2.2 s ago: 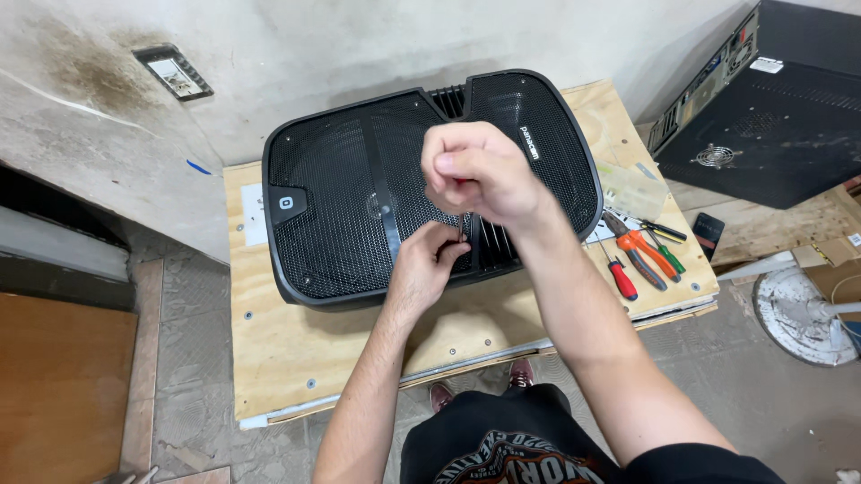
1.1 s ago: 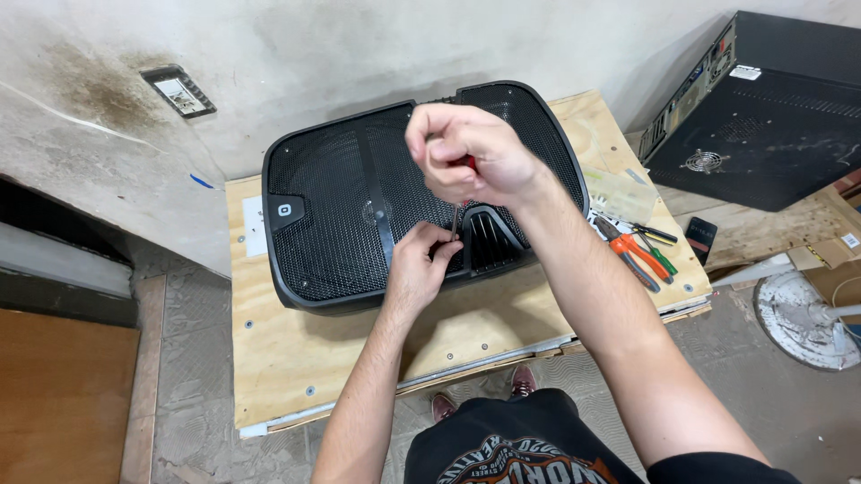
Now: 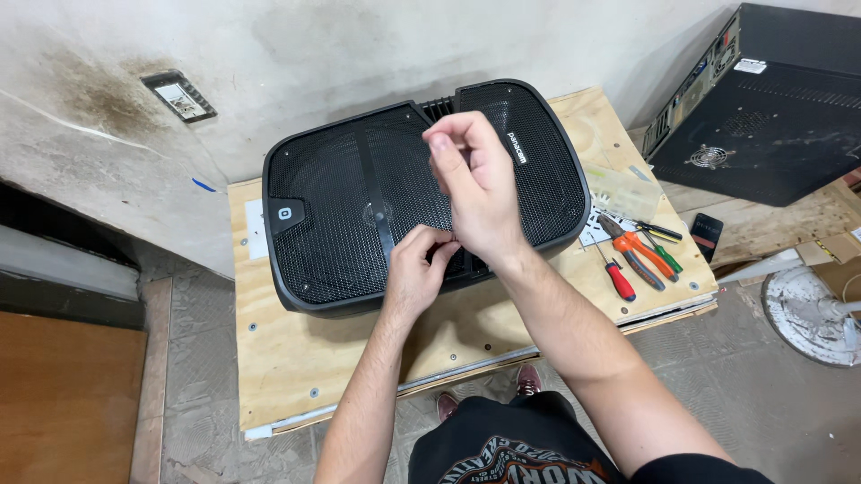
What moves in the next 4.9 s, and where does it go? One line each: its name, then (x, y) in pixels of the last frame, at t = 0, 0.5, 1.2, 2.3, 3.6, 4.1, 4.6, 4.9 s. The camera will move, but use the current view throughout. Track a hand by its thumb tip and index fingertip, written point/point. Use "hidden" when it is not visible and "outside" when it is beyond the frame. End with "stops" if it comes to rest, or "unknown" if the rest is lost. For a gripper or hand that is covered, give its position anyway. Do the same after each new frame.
long screwdriver with translucent red handle: hidden hidden (450, 213) (454, 220) (440, 201) (390, 209) (393, 165) (459, 156)
left hand: (456, 243)/(454, 239) (456, 245)/(452, 240) (458, 243)/(457, 240) (458, 241)/(453, 239) (460, 240)/(456, 235) (445, 229)/(444, 232) (420, 229)/(428, 235) (455, 225)/(455, 240)
right hand: (440, 137)/(424, 133) (416, 149)/(403, 143) (417, 146)/(392, 151) (449, 222)/(444, 216) (440, 205)/(435, 187) (457, 258)/(460, 244) (467, 261)/(464, 257) (516, 242)/(517, 238)

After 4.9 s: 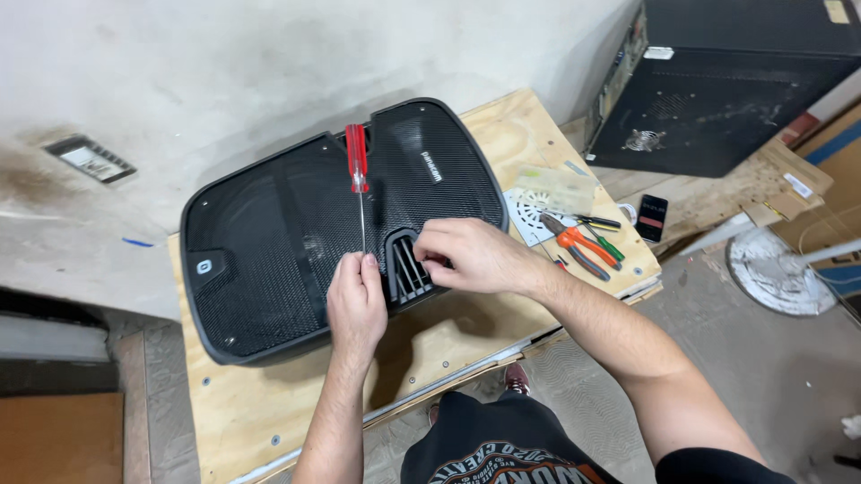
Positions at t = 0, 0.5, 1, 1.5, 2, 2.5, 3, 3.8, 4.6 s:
long screwdriver with translucent red handle: (361, 188) (447, 150) (433, 163) (438, 154) (300, 210) (147, 288) (158, 293) (155, 308) (110, 334)
left hand: (366, 257)/(371, 271) (443, 209)/(439, 221) (437, 216)/(436, 230) (438, 209)/(439, 222) (309, 283)/(325, 295) (204, 326)/(219, 313) (214, 323)/(226, 314) (222, 329)/(226, 323) (141, 339)/(149, 295)
right hand: (427, 266)/(426, 263) (564, 189)/(561, 185) (547, 207)/(544, 204) (538, 163)/(537, 160) (298, 177)/(291, 141) (75, 274)/(53, 257) (86, 282)/(58, 265) (36, 295)/(51, 302) (41, 332)/(18, 328)

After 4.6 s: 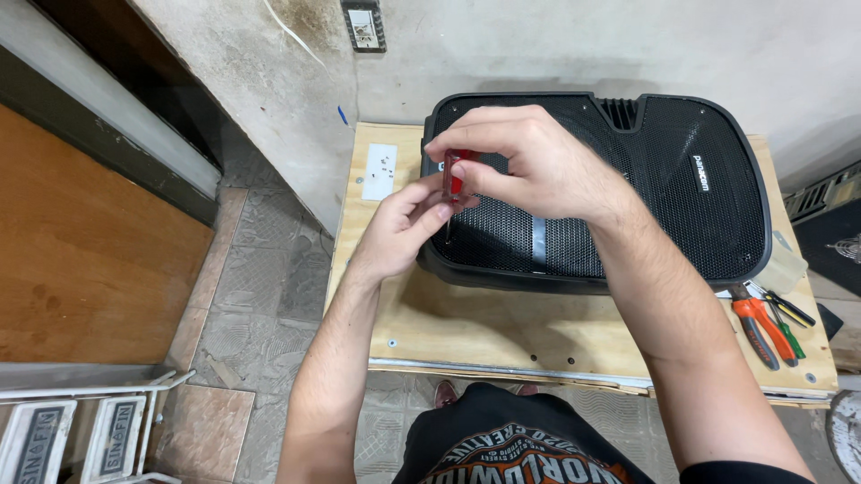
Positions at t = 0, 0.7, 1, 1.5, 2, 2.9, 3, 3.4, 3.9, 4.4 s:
long screwdriver with translucent red handle: (453, 192) (445, 181) (448, 184) (448, 182) (447, 180) (449, 161) (448, 167) (446, 177) stops
left hand: (449, 208)/(461, 172) (456, 192)/(445, 175) (473, 201)/(441, 172) (474, 194)/(439, 191) (454, 187)/(454, 174) (461, 188)/(448, 178) (462, 189)/(438, 185) (443, 182)/(453, 171) (448, 196)/(450, 167) (451, 196)/(451, 180)
right hand: (453, 164)/(429, 152) (446, 163)/(419, 140) (428, 169)/(431, 137) (428, 164)/(435, 132) (442, 156)/(428, 130) (425, 161)/(421, 121) (423, 166)/(429, 119) (446, 157)/(440, 121) (431, 174)/(435, 137) (435, 183)/(437, 133)

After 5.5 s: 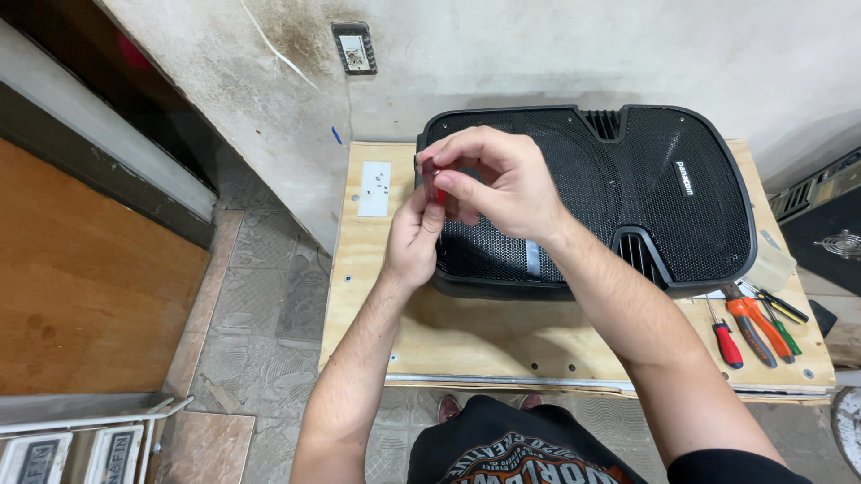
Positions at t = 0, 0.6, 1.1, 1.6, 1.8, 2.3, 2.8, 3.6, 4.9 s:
long screwdriver with translucent red handle: (435, 192) (444, 186) (447, 181) (441, 192) (436, 196) (397, 209) (509, 207) (551, 218) (528, 219)
left hand: (446, 196)/(464, 202) (431, 194)/(451, 198) (465, 205)/(438, 195) (457, 204)/(454, 183) (454, 204)/(447, 187) (420, 207)/(394, 195) (520, 216)/(517, 191) (559, 219)/(555, 202) (531, 227)/(539, 204)
right hand: (436, 179)/(436, 160) (431, 187)/(426, 170) (434, 174)/(437, 161) (450, 169)/(436, 126) (471, 183)/(454, 165) (440, 247)/(445, 243) (541, 241)/(543, 238) (777, 267)/(772, 264) (744, 214)/(742, 206)

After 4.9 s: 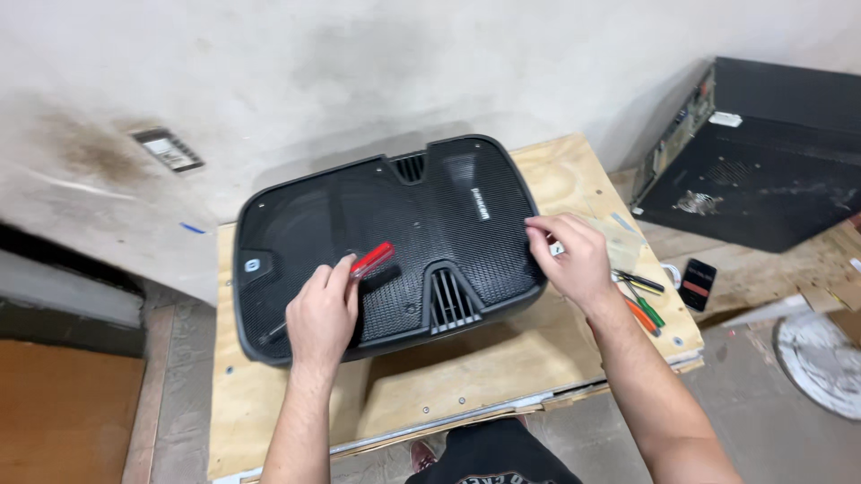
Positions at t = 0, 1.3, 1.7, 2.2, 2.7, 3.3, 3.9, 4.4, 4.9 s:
long screwdriver with translucent red handle: (347, 274) (244, 303) (234, 327) (275, 303) (493, 149) (510, 107) (507, 107) (503, 115) (501, 112)
black portable speaker: (390, 253) (400, 259) (398, 278) (396, 288) (391, 294) stops
left hand: (354, 281)/(352, 259) (254, 300)/(247, 292) (244, 322)/(237, 312) (286, 303)/(274, 287) (510, 159)/(504, 161) (508, 146)/(517, 136) (507, 145)/(516, 139) (508, 155)/(511, 155) (497, 150)/(504, 147)
right hand: (530, 227)/(524, 222) (522, 257)/(544, 212) (526, 284)/(550, 236) (535, 287)/(547, 249) (492, 140)/(500, 100) (497, 85)/(500, 56) (494, 84)/(500, 54) (497, 61)/(490, 95) (520, 46)/(492, 50)

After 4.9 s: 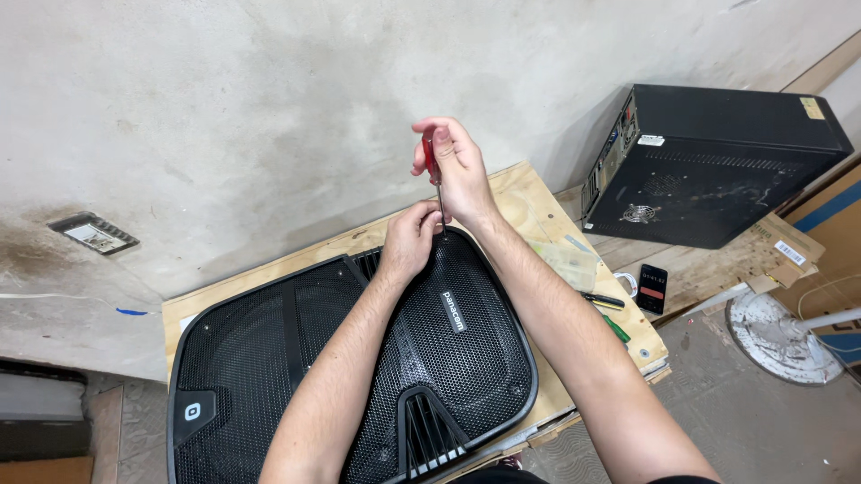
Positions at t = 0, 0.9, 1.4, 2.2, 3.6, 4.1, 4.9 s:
right hand: (441, 124)/(416, 127) (443, 135)/(433, 128) (413, 162)/(429, 135) (448, 142)/(443, 131) (423, 138)/(403, 129) (434, 136)/(406, 126) (427, 137)/(422, 134)

